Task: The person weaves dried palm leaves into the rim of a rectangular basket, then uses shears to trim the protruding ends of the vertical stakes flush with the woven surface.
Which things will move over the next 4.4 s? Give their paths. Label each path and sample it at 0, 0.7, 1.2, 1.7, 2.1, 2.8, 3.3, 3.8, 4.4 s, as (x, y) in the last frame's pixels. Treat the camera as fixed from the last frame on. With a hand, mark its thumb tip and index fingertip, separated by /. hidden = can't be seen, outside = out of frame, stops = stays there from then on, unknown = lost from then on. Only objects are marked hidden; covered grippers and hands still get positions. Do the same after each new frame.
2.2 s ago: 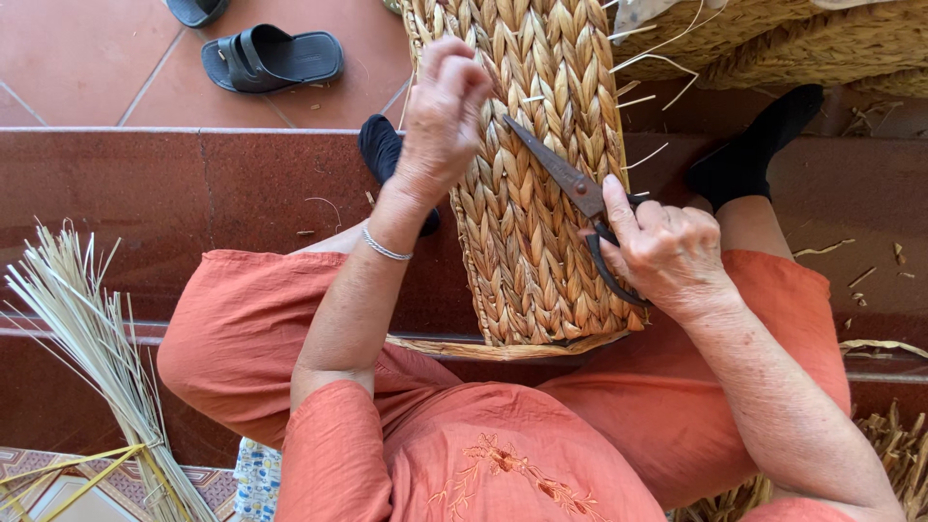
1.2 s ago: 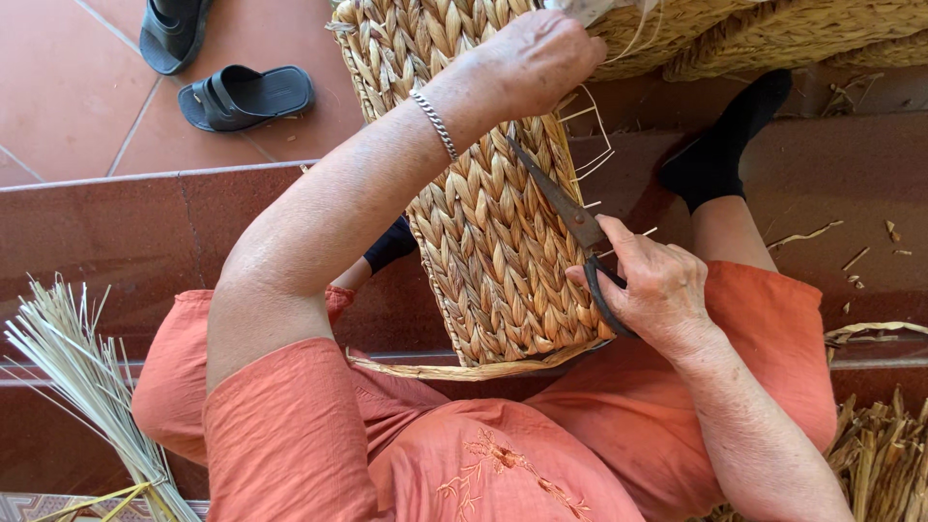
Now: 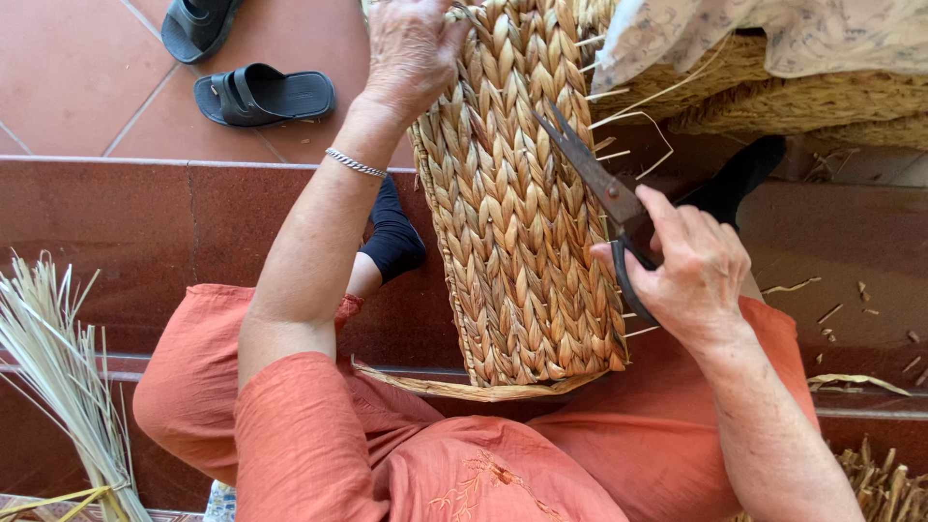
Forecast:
woven rectangular basket: (522, 196) (503, 182) stops
black-handled metal shears: (615, 196) (557, 123) (552, 122) (566, 142) (542, 156) (498, 128) (546, 132) (514, 160) (516, 161)
left hand: (473, 14)/outside (488, 12)/outside outside (432, 27)/(421, 19) (443, 93)/(438, 82) (437, 33)/(423, 36) (424, 104)/(423, 79) (434, 69)/(429, 56) (435, 81)/(439, 65)
right hand: (598, 249)/(642, 190) (544, 174)/(583, 111) (544, 174)/(580, 114) (553, 199)/(588, 135) (532, 211)/(562, 148) (495, 180)/(523, 116) (529, 186)/(564, 125) (508, 210)/(536, 147) (509, 214)/(537, 155)

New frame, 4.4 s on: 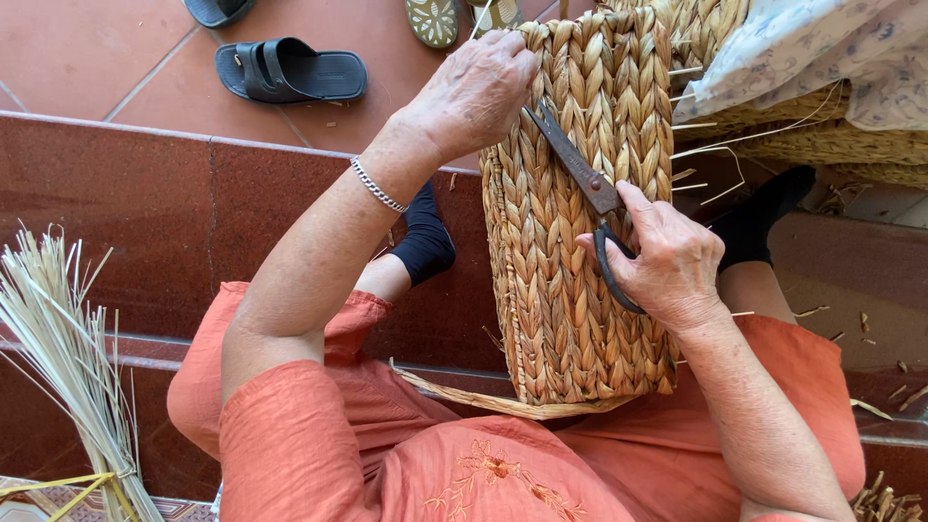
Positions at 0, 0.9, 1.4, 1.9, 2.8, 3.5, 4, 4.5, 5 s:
woven rectangular basket: (577, 210) (576, 207) (571, 207) (571, 206) (578, 231) (595, 300) (573, 293) (567, 290) (568, 283)
black-handled metal shears: (597, 186) (577, 179) (576, 173) (547, 156) (550, 180) (762, 430) (680, 452) (678, 420) (697, 417)
left hand: (515, 90)/(523, 75) (537, 66)/(532, 62) (485, 49)/(469, 45) (489, 44)/(474, 54) (448, 70)/(445, 60) (555, 340)/(510, 279) (537, 352)/(480, 278) stops
right hand: (582, 237)/(622, 182) (565, 228)/(601, 170) (597, 190)/(574, 187) (593, 148)/(523, 180) (571, 194)/(523, 203) (798, 496)/(730, 413) (698, 505)/(671, 435) (672, 448)/(663, 416) (696, 456)/(689, 396)

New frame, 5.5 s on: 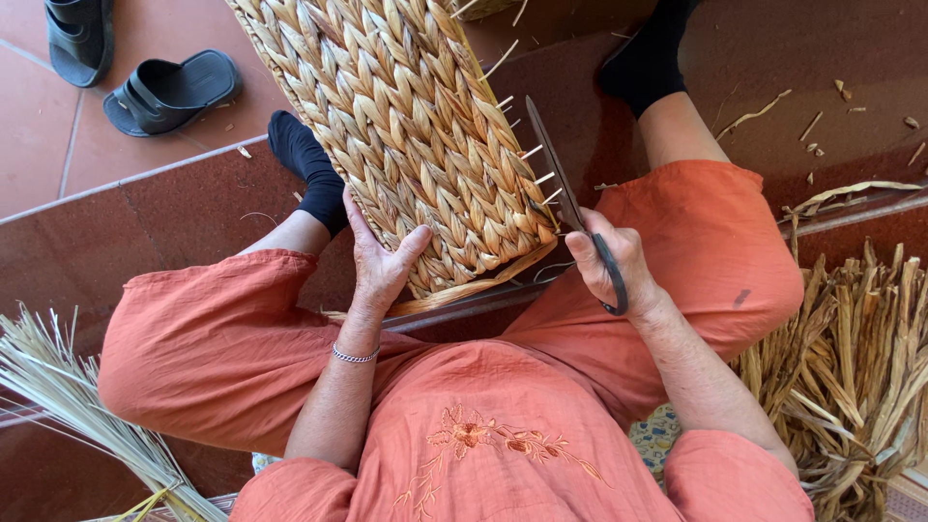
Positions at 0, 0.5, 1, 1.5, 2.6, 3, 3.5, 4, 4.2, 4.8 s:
woven rectangular basket: (402, 138) (397, 123) (393, 117) (384, 94) (368, 158) (374, 159) (374, 159) (380, 158) (380, 159) (378, 151)
black-handled metal shears: (574, 210) (554, 148) (548, 135) (514, 70) (491, 159) (486, 118) (468, 97) (459, 67) (452, 63) (489, 46)
left hand: (424, 234)/(345, 186) (425, 230)/(347, 182) (426, 229)/(347, 178) (428, 223)/(346, 170) (405, 290)/(343, 240) (410, 290)/(345, 239) (408, 293)/(344, 241) (409, 293)/(346, 242) (410, 292)/(346, 242) (377, 261)/(328, 223)
right hand: (569, 236)/(570, 207) (557, 172)/(549, 140) (548, 163)/(546, 144) (516, 89)/(519, 65) (492, 177)/(481, 151) (491, 146)/(491, 117) (463, 118)/(472, 130) (453, 93)/(463, 80) (455, 84)/(456, 91) (487, 73)/(479, 62)

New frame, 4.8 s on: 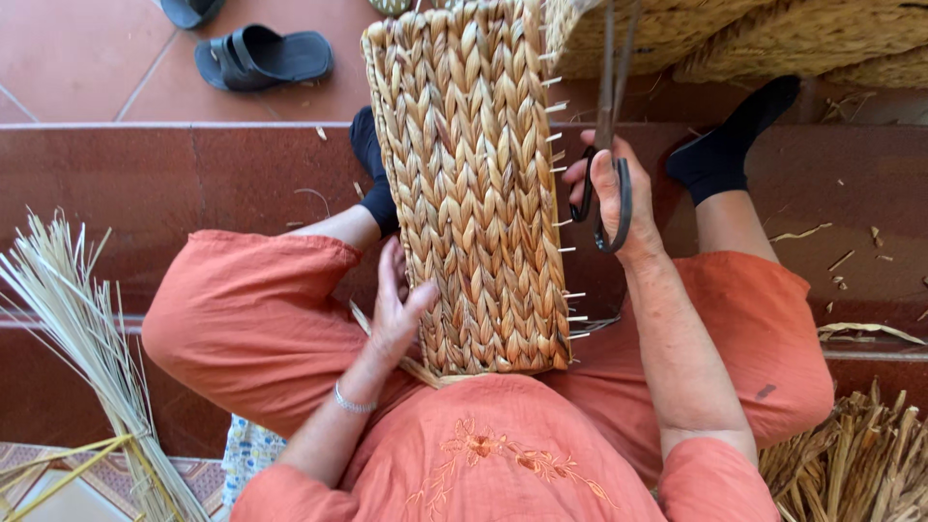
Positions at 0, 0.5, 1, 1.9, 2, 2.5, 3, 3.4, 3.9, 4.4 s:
woven rectangular basket: (471, 188) (475, 186) (488, 82) (485, 182) (486, 177) (484, 183) (491, 185) (493, 180) (489, 176) (502, 218)
black-handled metal shears: (606, 130) (574, 111) (659, 194) (637, 408) (623, 405) (616, 390) (680, 392) (666, 314) (662, 308) (679, 403)
left hand: (432, 285)/(393, 235) (427, 163)/(407, 133) (432, 215)/(368, 152) (528, 292)/(525, 236) (569, 280)/(575, 226) (588, 301)/(573, 285) (536, 273)/(546, 255) (533, 286)/(546, 281) (529, 283)/(544, 280) (498, 318)/(512, 314)
right hand: (603, 156)/(587, 138) (548, 167)/(572, 108) (593, 220)/(637, 180) (712, 468)/(595, 409) (698, 457)/(583, 411) (680, 416)/(583, 413) (681, 453)/(667, 349) (664, 365)/(655, 283) (654, 348)/(649, 298) (727, 484)/(637, 377)

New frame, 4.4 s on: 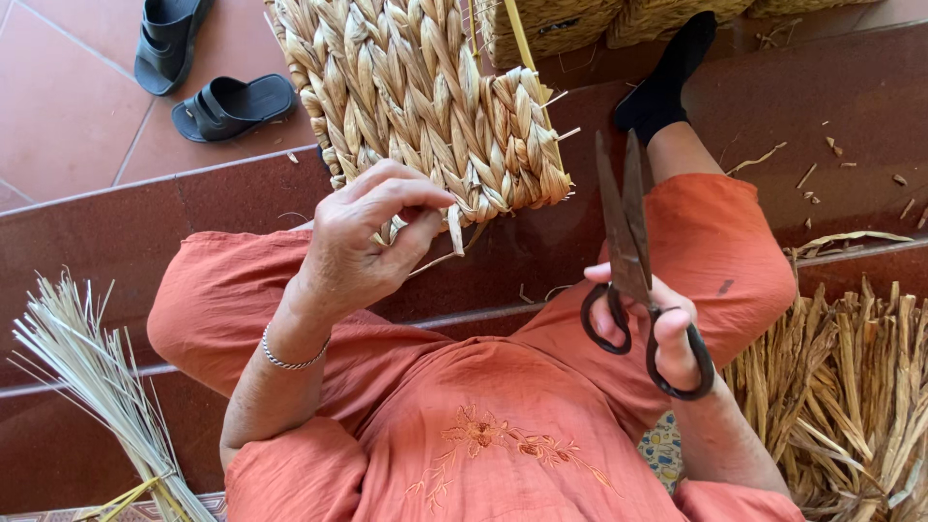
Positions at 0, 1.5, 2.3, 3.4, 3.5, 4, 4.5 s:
woven rectangular basket: (413, 109) (408, 118) (414, 126) (420, 71) (409, 64) (402, 52) (402, 48)
black-handled metal shears: (631, 273) (560, 303) (567, 261) (546, 45) (526, 22) (464, 1) outside
left hand: (436, 209)/(443, 196) (445, 211)/(436, 197) (353, 198)/(346, 185) (351, 4)/outside outside outside outside
right hand: (680, 322)/(596, 269) (622, 315)/(541, 327) (621, 273)/(538, 292) (553, 115)/(570, 7) (538, 95)/outside (484, 77)/outside (504, 75)/outside

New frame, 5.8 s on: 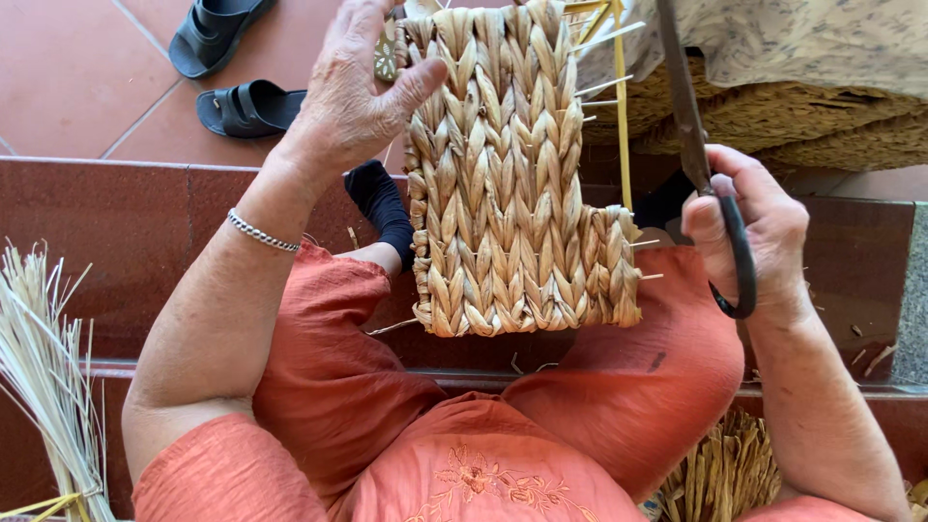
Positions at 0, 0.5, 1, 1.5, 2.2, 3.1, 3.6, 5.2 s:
woven rectangular basket: (505, 181) (498, 206) (494, 229) (496, 231) (497, 234) (503, 213) (505, 211) (506, 192)
black-handled metal shears: (699, 167) (671, 173) (655, 208) (661, 206) (673, 214) (640, 293) (648, 302) (722, 257)
left hand: (438, 69)/outside (461, 125)/(427, 43) (462, 166)/(418, 71) (459, 154)/(410, 70) (526, 220)/(528, 210) (531, 196)/(526, 195) (535, 202)/(527, 201) (367, 64)/(359, 45)
right hand: (684, 206)/(697, 153) (637, 208)/(657, 164) (613, 242)/(639, 193) (614, 235)/(638, 193) (629, 235)/(661, 188) (653, 335)/(672, 279) (669, 341)/(678, 286) (715, 305)/(718, 248)

